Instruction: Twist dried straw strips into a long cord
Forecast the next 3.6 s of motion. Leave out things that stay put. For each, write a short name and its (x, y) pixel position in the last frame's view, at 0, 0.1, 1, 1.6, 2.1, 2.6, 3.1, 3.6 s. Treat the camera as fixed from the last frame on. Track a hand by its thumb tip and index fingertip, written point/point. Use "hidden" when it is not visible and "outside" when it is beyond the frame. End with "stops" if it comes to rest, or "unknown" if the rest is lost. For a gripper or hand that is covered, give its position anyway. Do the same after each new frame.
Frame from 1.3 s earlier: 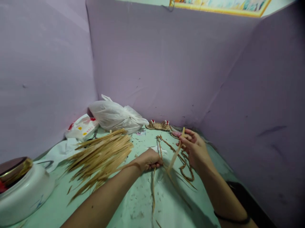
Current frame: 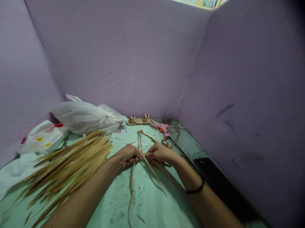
left hand: (142, 156)/(141, 157) (142, 156)/(140, 157) (141, 158)/(140, 158) (141, 156)/(142, 158) (140, 159)/(138, 161) (147, 157)/(146, 161) (143, 159)/(145, 161) (144, 160)/(144, 163)

